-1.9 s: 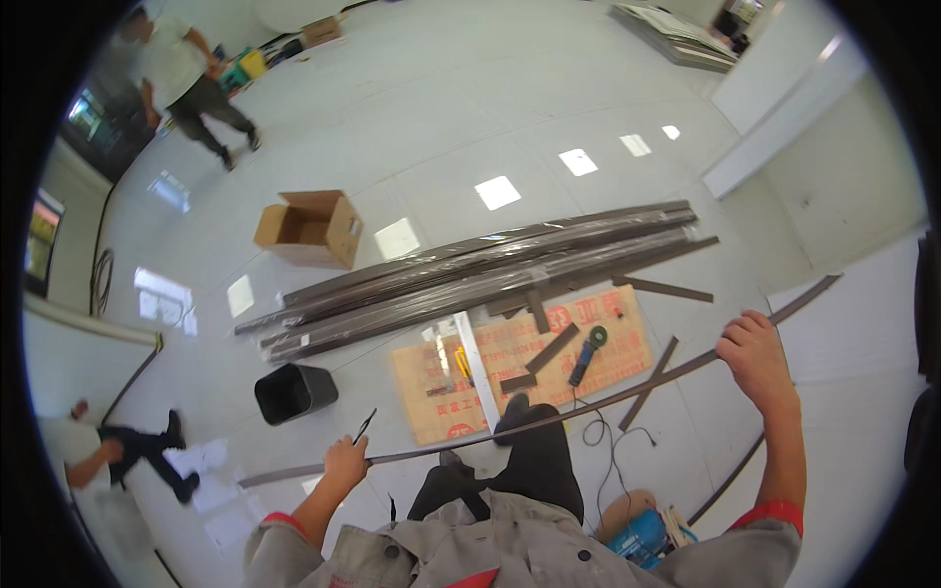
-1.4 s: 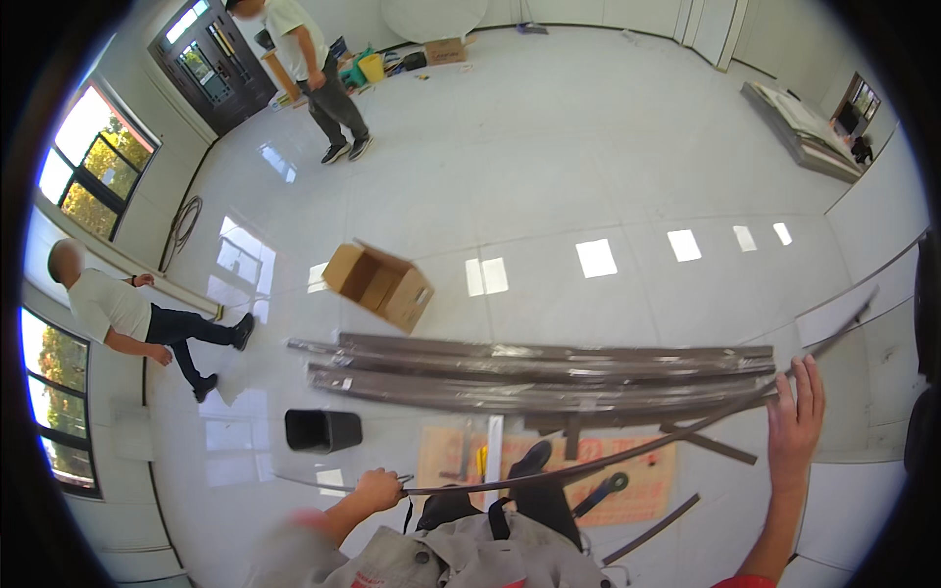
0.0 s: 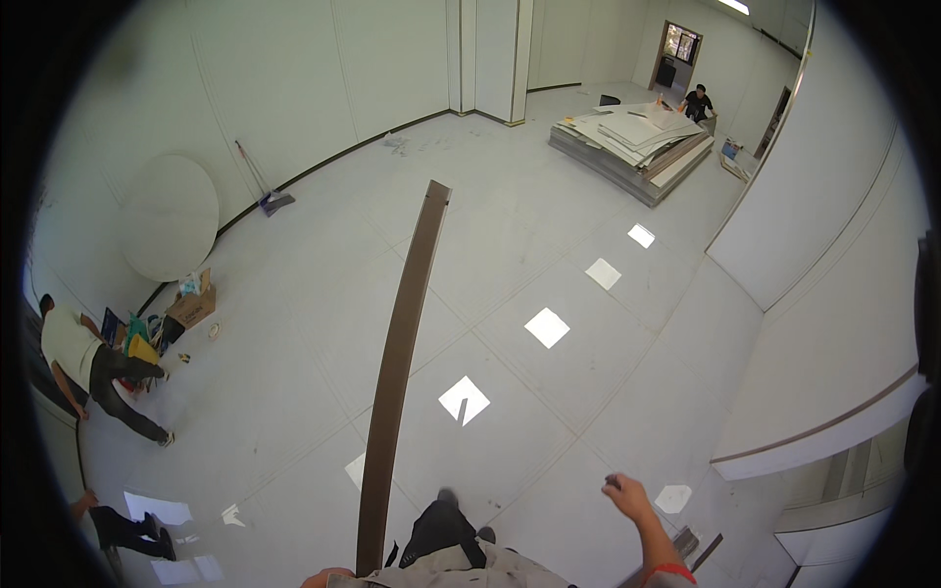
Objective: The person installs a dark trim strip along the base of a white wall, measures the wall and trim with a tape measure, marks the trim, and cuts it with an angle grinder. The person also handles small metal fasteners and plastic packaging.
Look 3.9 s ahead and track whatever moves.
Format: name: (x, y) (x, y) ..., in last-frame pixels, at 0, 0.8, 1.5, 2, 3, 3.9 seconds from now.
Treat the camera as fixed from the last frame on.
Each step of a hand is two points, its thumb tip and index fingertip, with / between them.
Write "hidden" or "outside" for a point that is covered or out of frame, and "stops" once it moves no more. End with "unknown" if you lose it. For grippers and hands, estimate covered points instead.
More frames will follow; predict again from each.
long dark brown trim strip: (375, 507) (457, 222) (481, 107) (461, 92) (417, 121) (404, 138)
left hand: (365, 580)/(356, 583) (434, 238)/(424, 246) (448, 136)/(442, 140) (437, 113)/(434, 117) (428, 115)/(426, 119) (424, 119)/(422, 123)
right hand: (604, 489)/(609, 481) (598, 273)/(600, 277) (512, 82)/(513, 83) (493, 70)/(492, 72) (463, 85)/(466, 87) (400, 148)/(401, 149)

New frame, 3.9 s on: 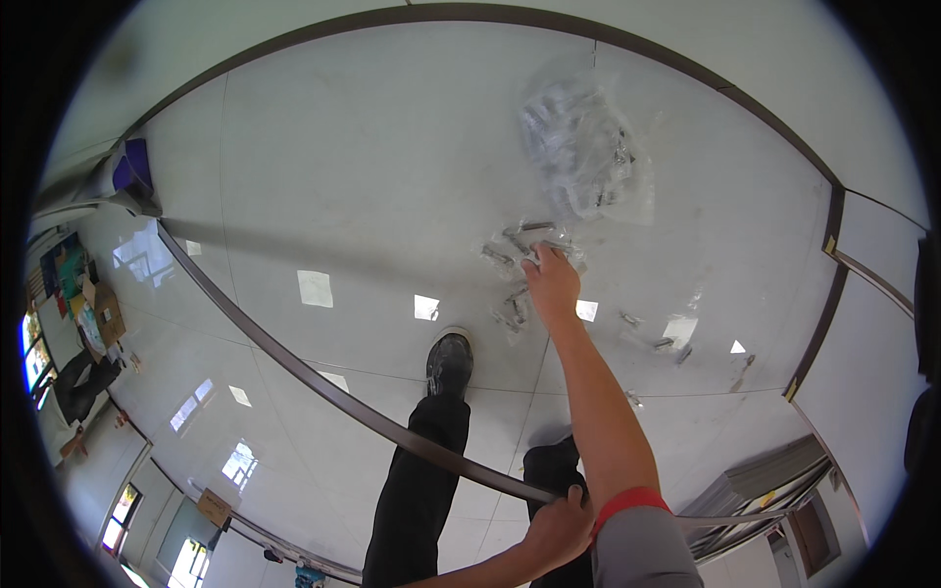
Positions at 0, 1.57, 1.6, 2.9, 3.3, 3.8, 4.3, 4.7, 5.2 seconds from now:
long dark brown trim strip: (463, 467) (475, 459) (475, 458) (483, 457) stops
bunch of small wrapped dark fittings: (538, 241) (596, 183) (591, 187) (614, 241) (603, 247) (601, 253) (609, 246) (604, 226) (606, 213)
left hand: (595, 526)/(583, 508) (583, 515)/(578, 492) (582, 515)/(577, 492) (590, 511)/(587, 493) (590, 510)/(585, 491) (590, 506)/(586, 490) stops
right hand: (529, 262)/(535, 251) (587, 195)/(606, 188) (577, 202)/(596, 194) (609, 248)/(614, 247) (602, 257)/(598, 247) (597, 252)/(602, 239) (610, 240)/(607, 234) (605, 219)/(605, 219) (613, 212)/(620, 202)

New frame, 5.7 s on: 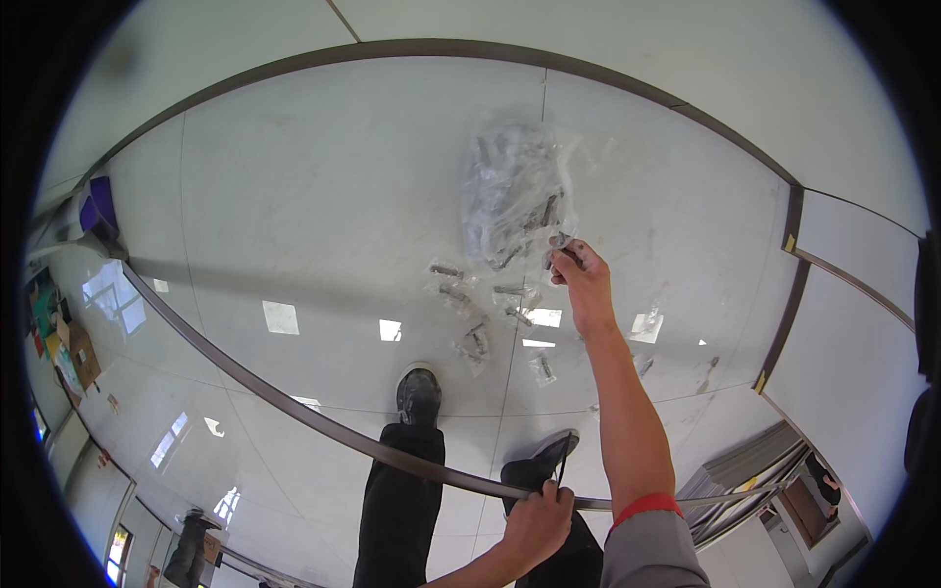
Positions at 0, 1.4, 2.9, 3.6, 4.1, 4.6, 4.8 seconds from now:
long dark brown trim strip: (456, 478) (469, 491) (475, 498) (464, 497) stops
small black and yellow hand tool: (560, 473) hidden hidden hidden (502, 530) stops
large clear plastic bag of fittings: (516, 191) (487, 300) (492, 304) (492, 304) (492, 304) (492, 304) (485, 292)
small clear packet with dark fitting: (543, 367) (543, 367) (543, 367) (587, 365) (564, 351) hidden hidden
left hand: (566, 515)/(559, 503) (557, 522)/(547, 513) (539, 528)/(539, 511) (542, 529)/(542, 509) (545, 530)/(543, 521) stops
right hand: (557, 253)/(552, 243) (483, 345)/(491, 331) (608, 412)/(606, 422) (563, 360)/(572, 364) (541, 348)/(559, 355) (529, 345)/(531, 327) (498, 304)/(515, 277)

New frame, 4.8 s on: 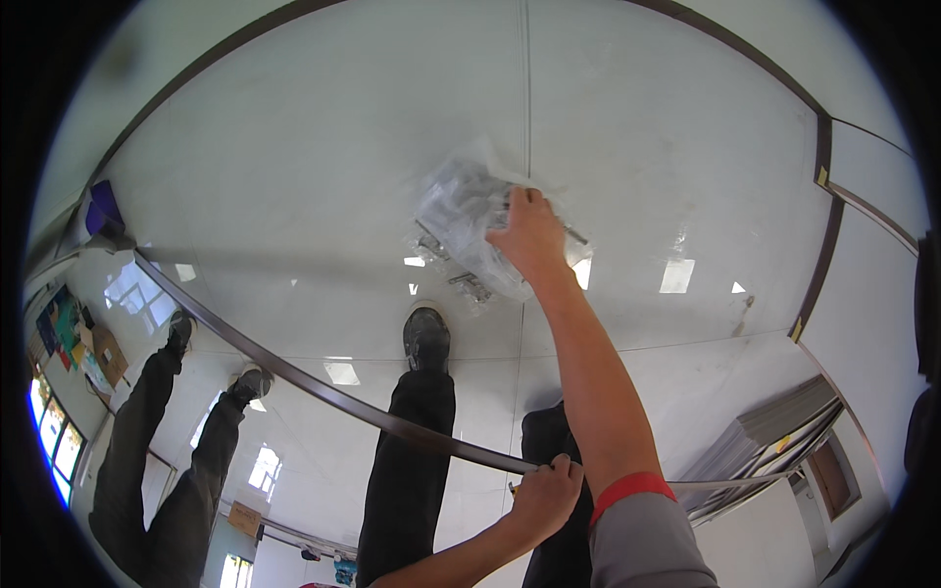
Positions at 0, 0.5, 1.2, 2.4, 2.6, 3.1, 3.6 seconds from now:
long dark brown trim strip: (465, 450) (437, 443) (404, 416) (459, 455) stops
small black and yellow hand tool: (515, 488) (522, 495) (541, 496) (511, 495) stops
left hand: (564, 489)/(564, 476) (571, 494)/(567, 482) (588, 492)/(583, 481) (558, 495)/(560, 481) (563, 493)/(563, 480) (563, 490)/(562, 478) (560, 493)/(558, 485)
right hand: (498, 231)/(515, 199) (475, 296)/(465, 269) (454, 304)/(456, 288) (557, 310)/(559, 292) (569, 302)/(575, 278) (521, 242)/(574, 192) (496, 247)/(530, 205)

